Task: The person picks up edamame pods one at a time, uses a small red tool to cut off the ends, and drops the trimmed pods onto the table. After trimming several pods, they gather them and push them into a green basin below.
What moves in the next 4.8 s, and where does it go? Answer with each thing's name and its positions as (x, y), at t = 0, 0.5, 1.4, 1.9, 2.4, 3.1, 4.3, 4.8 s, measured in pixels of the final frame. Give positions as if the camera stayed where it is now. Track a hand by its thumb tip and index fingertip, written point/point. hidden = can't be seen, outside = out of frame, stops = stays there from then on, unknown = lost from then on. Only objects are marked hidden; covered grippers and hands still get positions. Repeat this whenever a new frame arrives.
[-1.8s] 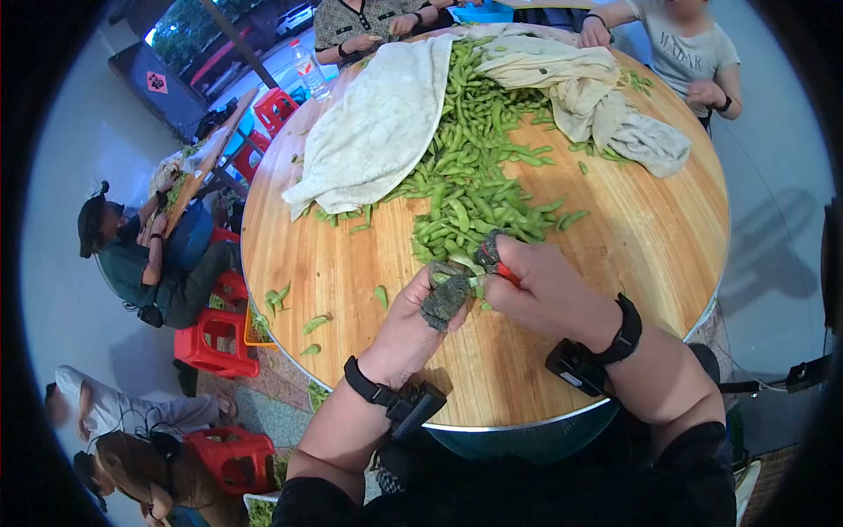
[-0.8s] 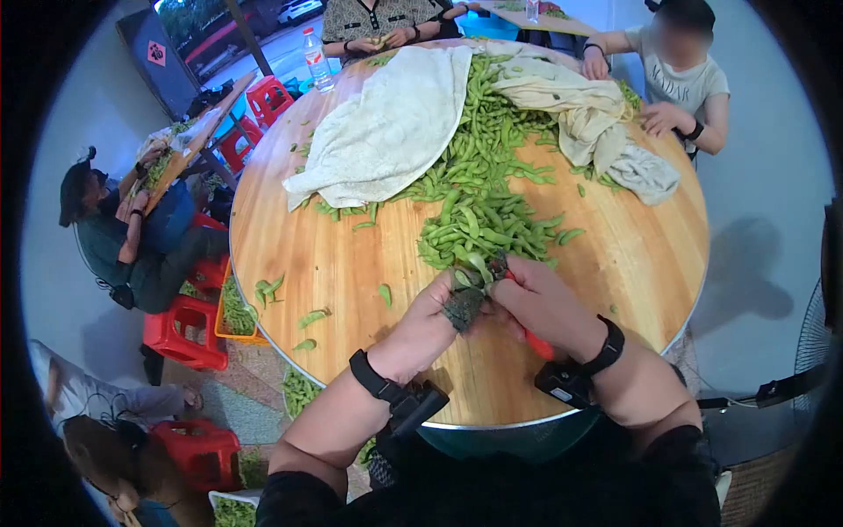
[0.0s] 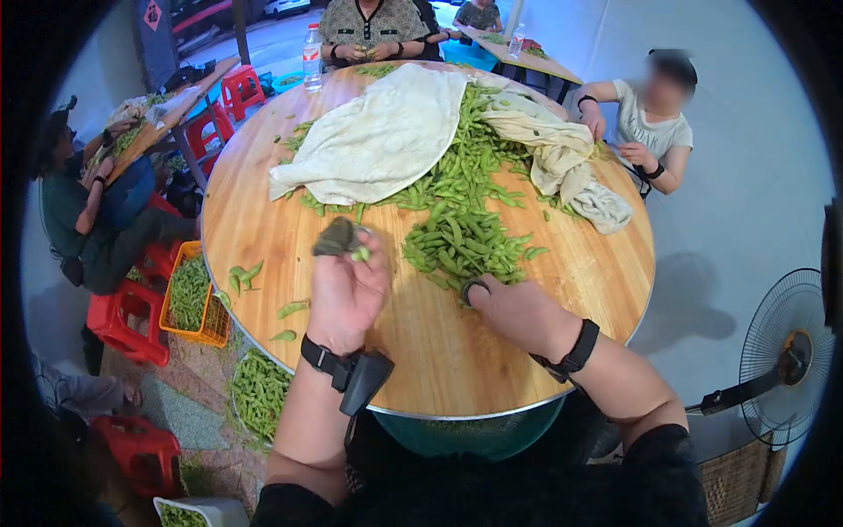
small red-handled cutting tool: hidden hidden (512, 305) (534, 313) (526, 327) (524, 328) (489, 285) (500, 288)
green edamame pod: hidden hidden (477, 287) (498, 276) (480, 298) (482, 287) hidden (477, 289)
left hand: (341, 226)/(357, 230) (454, 276)/(461, 293) (471, 302)/(470, 300) (468, 286)/(466, 285) (466, 314)/(467, 311) (468, 306)/(474, 305) (446, 269)/(457, 281) (479, 308)/(487, 302)
right hand: (485, 306)/(490, 297) (482, 289)/(479, 270) (495, 289)/(489, 287) (506, 278)/(501, 279) (492, 296)/(495, 303) (492, 286)/(490, 298) (468, 288)/(460, 260) (496, 291)/(495, 282)

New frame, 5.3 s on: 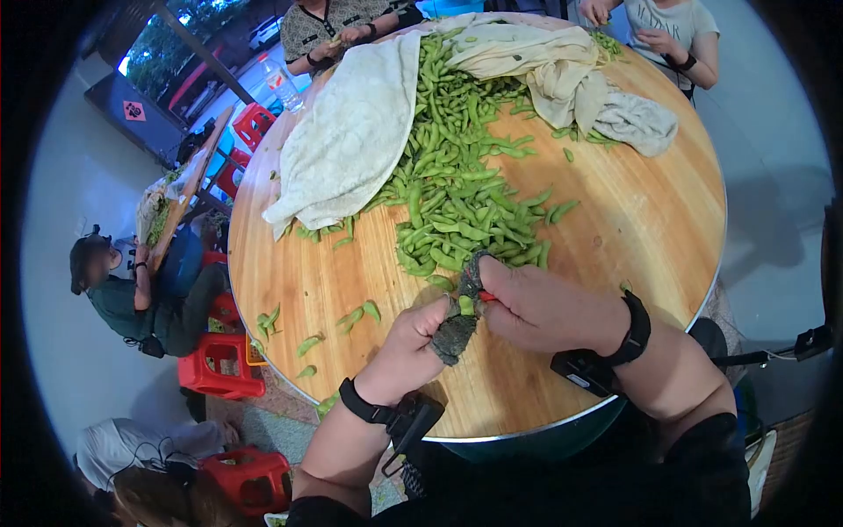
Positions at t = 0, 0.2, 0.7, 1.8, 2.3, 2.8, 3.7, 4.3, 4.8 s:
small red-handled cutting tool: (487, 296) (484, 298) (533, 344) (543, 344) (520, 348) (496, 295) (529, 339) (518, 333) (529, 315)
green edamame pod: (465, 304) (467, 306) (464, 320) hidden hidden (451, 285) (459, 284) (444, 270) (459, 246)
left hand: (468, 328)/(465, 332) (467, 329)/(462, 331) (449, 344)/(477, 329) (476, 318)/(490, 302) (472, 329)/(492, 318) (453, 307)/(458, 306) (446, 304)/(455, 309) (443, 299)/(439, 282) (427, 293)/(420, 286)
right hand: (488, 308)/(490, 291) (486, 308)/(487, 293) (485, 319)/(481, 328) (496, 289)/(473, 290) (474, 308)/(477, 321) (466, 305)/(485, 291) (473, 288)/(480, 308) (458, 299)/(469, 299) (482, 269)/(489, 280)

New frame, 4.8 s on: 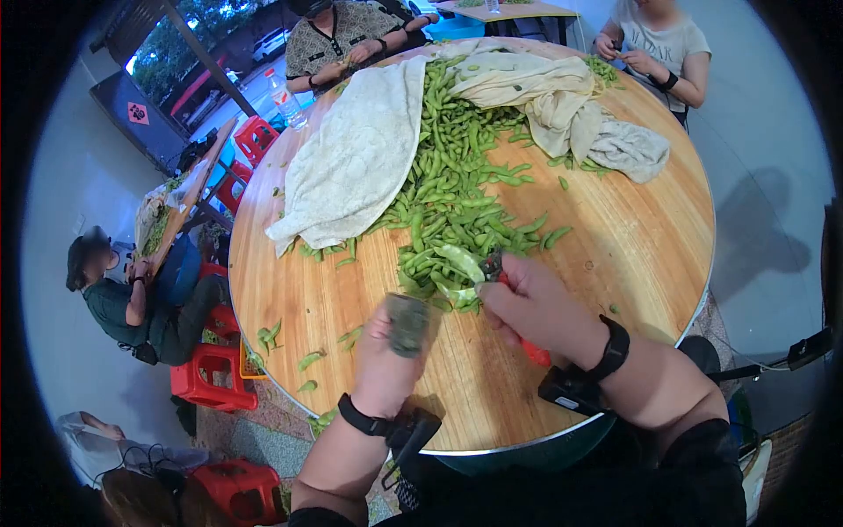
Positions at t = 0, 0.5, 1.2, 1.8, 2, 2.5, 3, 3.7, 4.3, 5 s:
small red-handled cutting tool: (524, 335) (533, 317) (552, 308) (519, 302) (506, 300) (553, 322) (498, 289) (511, 292) (503, 303) (493, 307)
green edamame pod: (460, 270) (484, 239) hidden hidden hidden hidden hidden hidden hidden hidden
green edamame pod: hidden hidden hidden hidden (512, 346) (477, 286) (471, 294) (482, 295) (474, 317) (476, 320)
left hand: (429, 314)/(423, 307) (416, 327)/(429, 334) (513, 450)/(523, 430) (508, 498)/(524, 483) (473, 430)/(471, 396) (476, 311)/(487, 306) (470, 323)/(472, 322) (471, 323)/(463, 310) (462, 322)/(472, 318) (469, 326)/(479, 312)
right hand: (481, 292)/(487, 302) (498, 261)/(499, 274) (512, 262)/(506, 260) (513, 321)/(509, 310) (500, 324)/(499, 308) (514, 271)/(511, 274) (491, 297)/(500, 291) (498, 292)/(507, 285) (488, 310)/(495, 306) (492, 313)/(502, 298)

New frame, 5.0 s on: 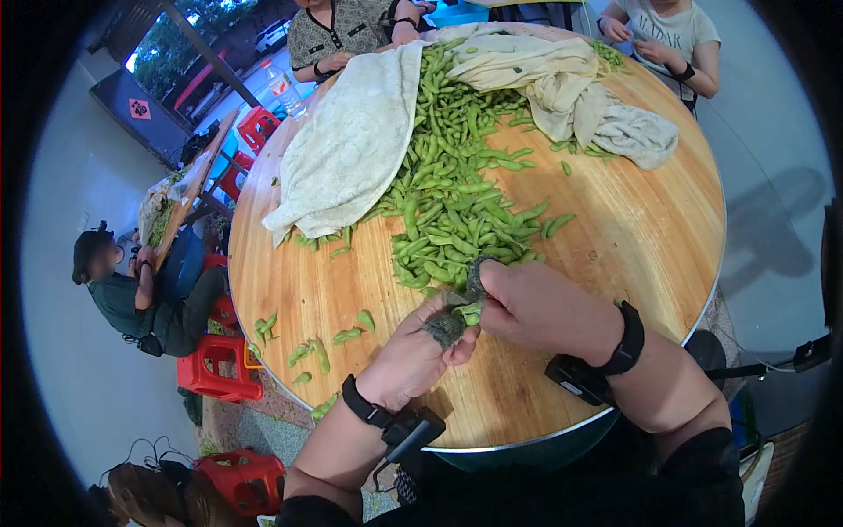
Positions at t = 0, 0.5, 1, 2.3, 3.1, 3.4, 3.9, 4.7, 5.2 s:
small red-handled cutting tool: (487, 299) (492, 312) hidden hidden (485, 297) (481, 299) (521, 330) (528, 344) (528, 341)
green edamame pod: hidden hidden hidden (444, 275) (467, 300) (468, 303) (460, 293) (460, 299) (460, 302)
left hand: (462, 319)/(473, 304) (473, 315)/(487, 295) (505, 383)/(513, 377) (455, 295)/(466, 293) (459, 330)/(463, 322) (459, 332)/(466, 323) (456, 321)/(460, 318) (462, 334)/(469, 327) (468, 313)/(485, 308)
right hand: (487, 306)/(498, 290) (476, 323)/(476, 304) (397, 278)/(401, 260) (498, 261)/(488, 250) (485, 310)/(491, 290) (486, 306)/(491, 292) (478, 299)/(472, 307) (475, 315)/(485, 322) (474, 301)/(483, 311)

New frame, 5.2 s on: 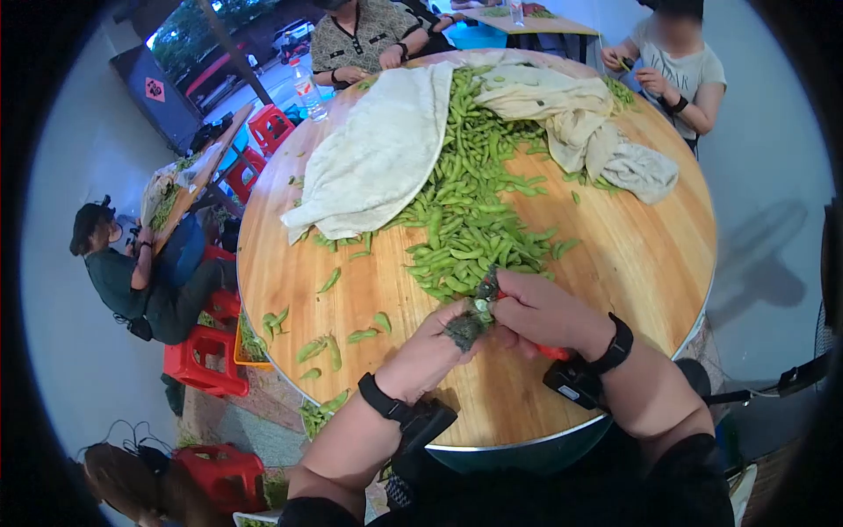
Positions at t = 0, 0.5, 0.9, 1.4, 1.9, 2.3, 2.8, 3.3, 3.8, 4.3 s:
small red-handled cutting tool: (540, 345) (517, 347) (482, 307) (490, 283) (495, 264) (460, 285) (522, 289) (515, 296) (513, 304) (518, 312)
green edamame pod: (482, 308) (474, 302) (429, 264) hidden hidden hidden hidden hidden hidden hidden
green edamame pod: hidden hidden hidden hidden (448, 312) (469, 306) (496, 298) (487, 308) (487, 316) (485, 318)
left hand: (488, 318)/(502, 315) (473, 316)/(491, 309) (483, 340)/(502, 328) (512, 379)/(521, 385) (515, 377)/(522, 382) (514, 387)/(520, 391) (499, 333)/(508, 324) (486, 332)/(488, 335) (479, 346)/(485, 336) (491, 341)/(496, 337)
right hand: (496, 307)/(502, 317) (480, 301)/(475, 318) (438, 264)/(435, 265) (437, 289)/(433, 275) (488, 283)/(487, 267) (456, 307)/(451, 292) (494, 281)/(494, 268) (515, 307)/(524, 304) (513, 314)/(522, 304) (514, 321)/(523, 325)

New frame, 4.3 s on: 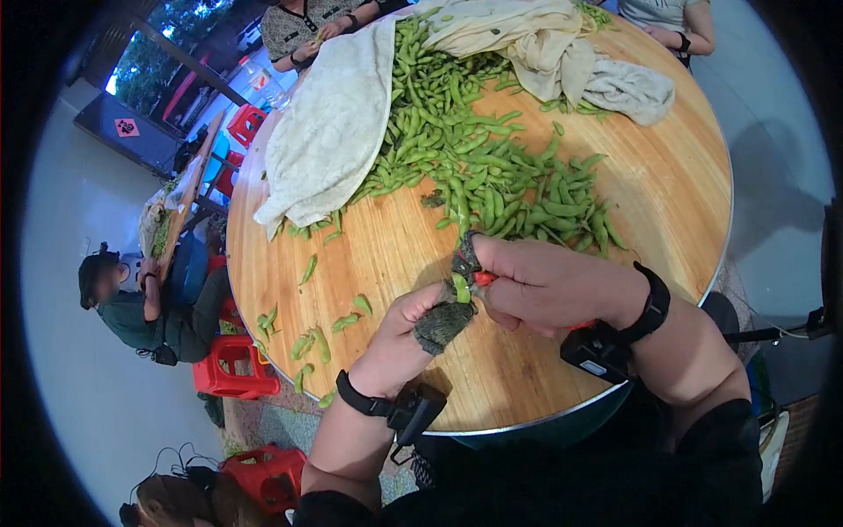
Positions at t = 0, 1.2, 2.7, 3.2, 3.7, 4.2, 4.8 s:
small red-handled cutting tool: (490, 279) (480, 280) (532, 295) (513, 260) (495, 231) (504, 260) (478, 280)
green edamame pod: (461, 287) (462, 290) (476, 219) hidden hidden hidden hidden
left hand: (469, 316)/(475, 309) (460, 315)/(465, 314) (465, 319)/(486, 312) (466, 342)/(496, 318) (409, 263)/(456, 252) (421, 270)/(438, 231) (457, 287)/(469, 257)
right hand: (484, 293)/(500, 295) (474, 289)/(484, 276) (479, 226)/(479, 236) (447, 213)/(458, 191) (477, 247)/(499, 223) (490, 279)/(484, 252) (458, 301)/(465, 271)

